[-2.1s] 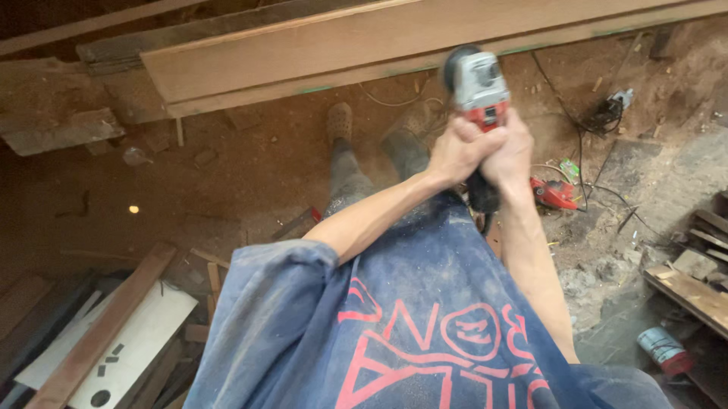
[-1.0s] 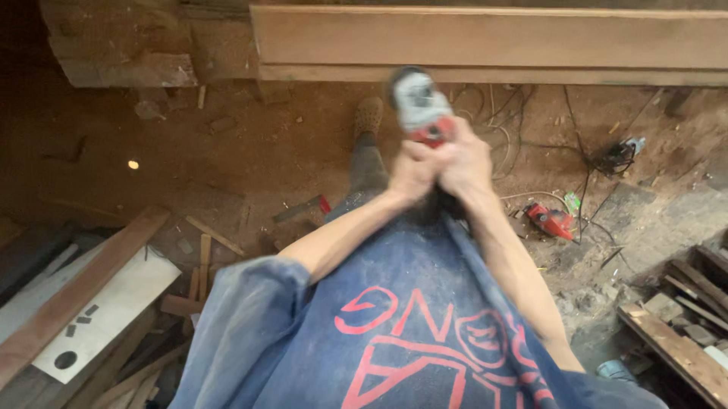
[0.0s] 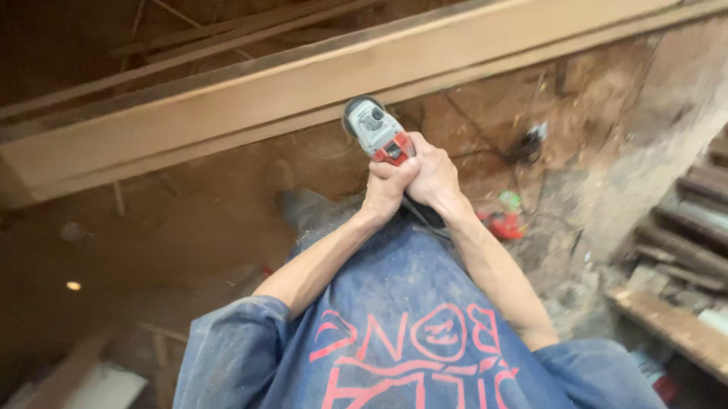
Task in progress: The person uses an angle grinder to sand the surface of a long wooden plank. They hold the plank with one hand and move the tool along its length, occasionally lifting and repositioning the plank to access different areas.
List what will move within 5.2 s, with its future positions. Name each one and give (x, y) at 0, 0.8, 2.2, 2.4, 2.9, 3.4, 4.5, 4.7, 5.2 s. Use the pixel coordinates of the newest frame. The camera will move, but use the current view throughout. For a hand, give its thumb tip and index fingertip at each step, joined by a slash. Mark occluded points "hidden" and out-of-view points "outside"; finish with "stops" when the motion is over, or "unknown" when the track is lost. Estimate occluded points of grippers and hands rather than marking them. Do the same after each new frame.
red and grey angle grinder: (394, 150) (453, 129) (328, 157) (295, 164) (483, 117) (694, 59) (561, 81) (615, 68) outside
left hand: (414, 160)/(414, 152) (477, 143)/(475, 142) (349, 167)/(353, 154) (316, 176)/(318, 159) (506, 134)/(502, 132) outside/(710, 70) (586, 89)/(560, 85) (639, 75)/(621, 77) outside
right hand: (377, 166)/(402, 139) (443, 144)/(461, 125) (316, 180)/(344, 146) (281, 192)/(312, 152) (464, 131)/(487, 114) (685, 67)/(692, 56) (567, 103)/(569, 75) (620, 86)/(618, 63) outside

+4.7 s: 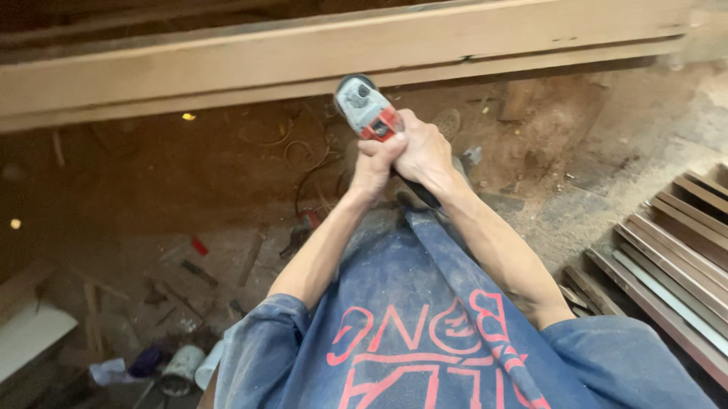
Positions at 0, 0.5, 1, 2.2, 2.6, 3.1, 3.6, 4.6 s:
red and grey angle grinder: (381, 125) (579, 110) (693, 104) (655, 109) (611, 82) (458, 62) (604, 72) (648, 49)
left hand: (400, 137)/(405, 133) (606, 125)/(594, 119) outside/(704, 114) (664, 192)/(630, 107) (624, 163)/(585, 80) (393, 69)/(396, 58) (443, 34)/(426, 2) (443, 30)/(426, 2)
right hand: (363, 145)/(393, 120) (565, 123)/(583, 105) (672, 109)/(689, 101) (688, 114)/(641, 108) (646, 75)/(605, 69) (434, 81)/(463, 64) (577, 81)/(599, 66) (616, 64)/(638, 43)

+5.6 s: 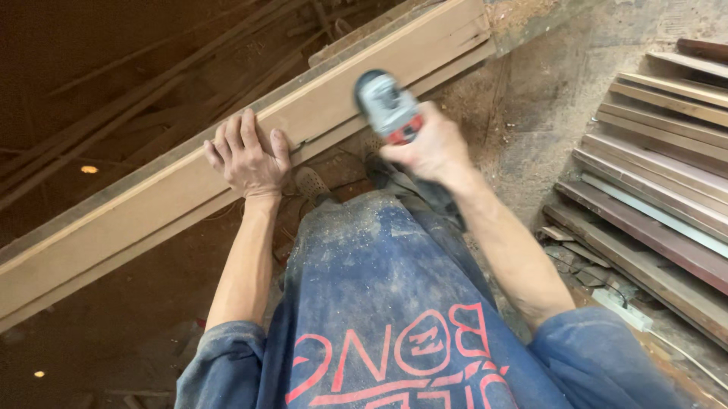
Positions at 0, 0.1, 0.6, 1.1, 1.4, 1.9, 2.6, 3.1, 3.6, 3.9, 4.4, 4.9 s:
red and grey angle grinder: (404, 131) (451, 112) (424, 103) (464, 76) (370, 111) (252, 175) (366, 128) (354, 157) (371, 137) (258, 187) (126, 252) (224, 199)
left hand: (276, 130)/(249, 112) (276, 130)/(248, 111) (275, 131)/(249, 112) (278, 132)/(250, 111) (277, 127)/(247, 107) (209, 168)/(186, 150) (207, 170)/(182, 152) (203, 171)/(181, 152) (206, 165)/(180, 148) (167, 188)/(141, 171) (95, 235)/(68, 218) (94, 238)/(61, 224)
right hand: (386, 152)/(413, 117) (426, 135)/(447, 104) (401, 128)/(417, 95) (437, 95)/(452, 63) (349, 137)/(366, 97) (245, 201)/(262, 157) (344, 154)/(362, 114) (332, 185)/(355, 142) (350, 158)/(367, 122) (242, 213)/(266, 173) (112, 279)/(139, 233) (206, 225)/(229, 187)

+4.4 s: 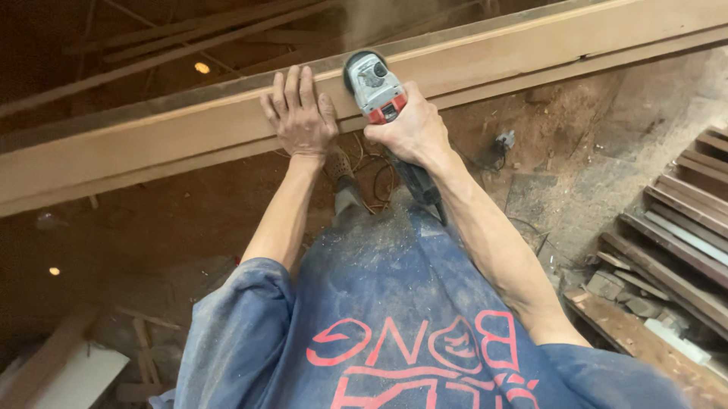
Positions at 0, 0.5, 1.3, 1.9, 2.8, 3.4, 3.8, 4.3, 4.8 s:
red and grey angle grinder: (388, 110) (507, 84) (402, 131) (563, 98) (469, 84) (478, 89) (281, 128) (237, 145) (374, 115)
left hand: (323, 96)/(304, 70) (330, 96)/(305, 71) (318, 96)/(303, 68) (323, 93)/(302, 67) (322, 94)/(299, 66) (321, 91)/(295, 62) (198, 119)/(158, 95) (169, 125)/(140, 100) (165, 126)/(140, 103)
right hand: (370, 132)/(399, 98) (480, 105)/(505, 76) (383, 156)/(413, 117) (535, 105)/(550, 84) (443, 106)/(466, 77) (451, 104)/(463, 81) (259, 151)/(289, 117) (218, 167)/(252, 136) (350, 130)/(372, 100)

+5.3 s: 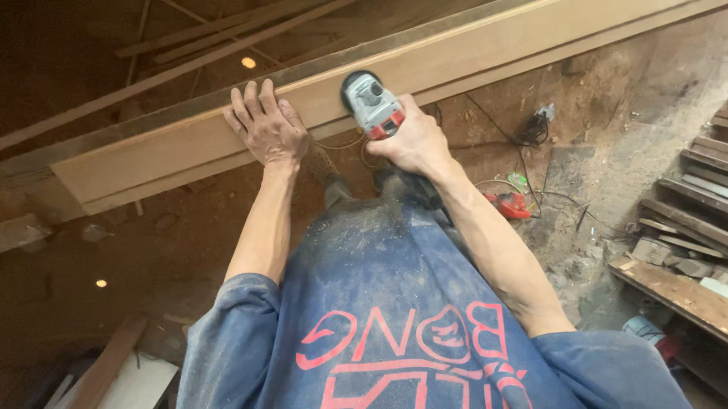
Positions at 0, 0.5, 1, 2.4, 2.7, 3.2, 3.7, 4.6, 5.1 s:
red and grey angle grinder: (386, 125) (524, 89) (344, 124) (179, 164) (155, 176) (309, 134) (243, 151) (90, 201) (187, 193)
left hand: (286, 103)/(266, 81) (288, 100)/(267, 81) (283, 100)/(269, 81) (113, 162)/(75, 148) (104, 167)/(58, 154) (98, 169)/(54, 155) (110, 163)/(64, 153) (84, 204)/(70, 188) (113, 209)/(99, 194)
right hand: (374, 148)/(398, 109) (496, 101)/(509, 79) (332, 148)/(358, 113) (160, 189)/(192, 147) (134, 200)/(167, 155) (288, 152)/(306, 122) (222, 170)/(242, 142) (72, 225)/(103, 189) (168, 207)/(184, 179)

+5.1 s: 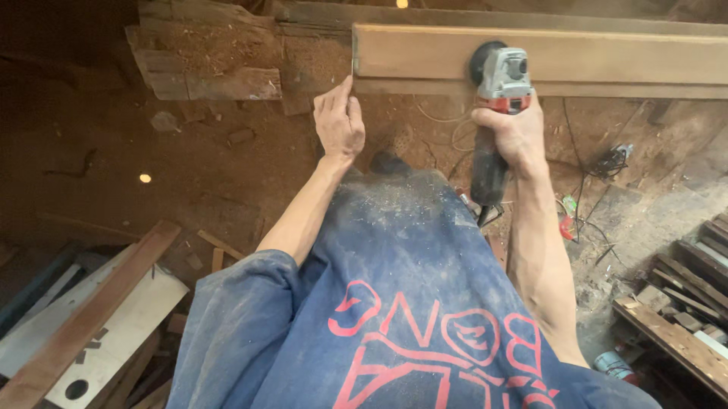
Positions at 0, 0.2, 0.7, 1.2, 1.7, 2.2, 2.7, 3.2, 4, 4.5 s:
red and grey angle grinder: (502, 105) (449, 109) (394, 104) (495, 115) (603, 113) (407, 79) (487, 78) (414, 101) (709, 113) (593, 81)
left hand: (351, 99)/(348, 78) (334, 105)/(330, 85) (302, 108)/(296, 90) (386, 64)/(349, 35) (382, 66)/(344, 38) (347, 58)/(342, 41) (292, 86)/(288, 72) (331, 70)/(321, 47) (532, 67)/(533, 23) (525, 64)/(526, 25)
right hand: (474, 113)/(493, 90) (423, 120)/(448, 95) (368, 122)/(396, 94) (468, 127)/(498, 104) (575, 113)/(595, 96) (392, 98)/(425, 72) (455, 90)/(479, 68) (391, 119)/(427, 88) (684, 114)/(692, 101) (583, 96)/(603, 72)

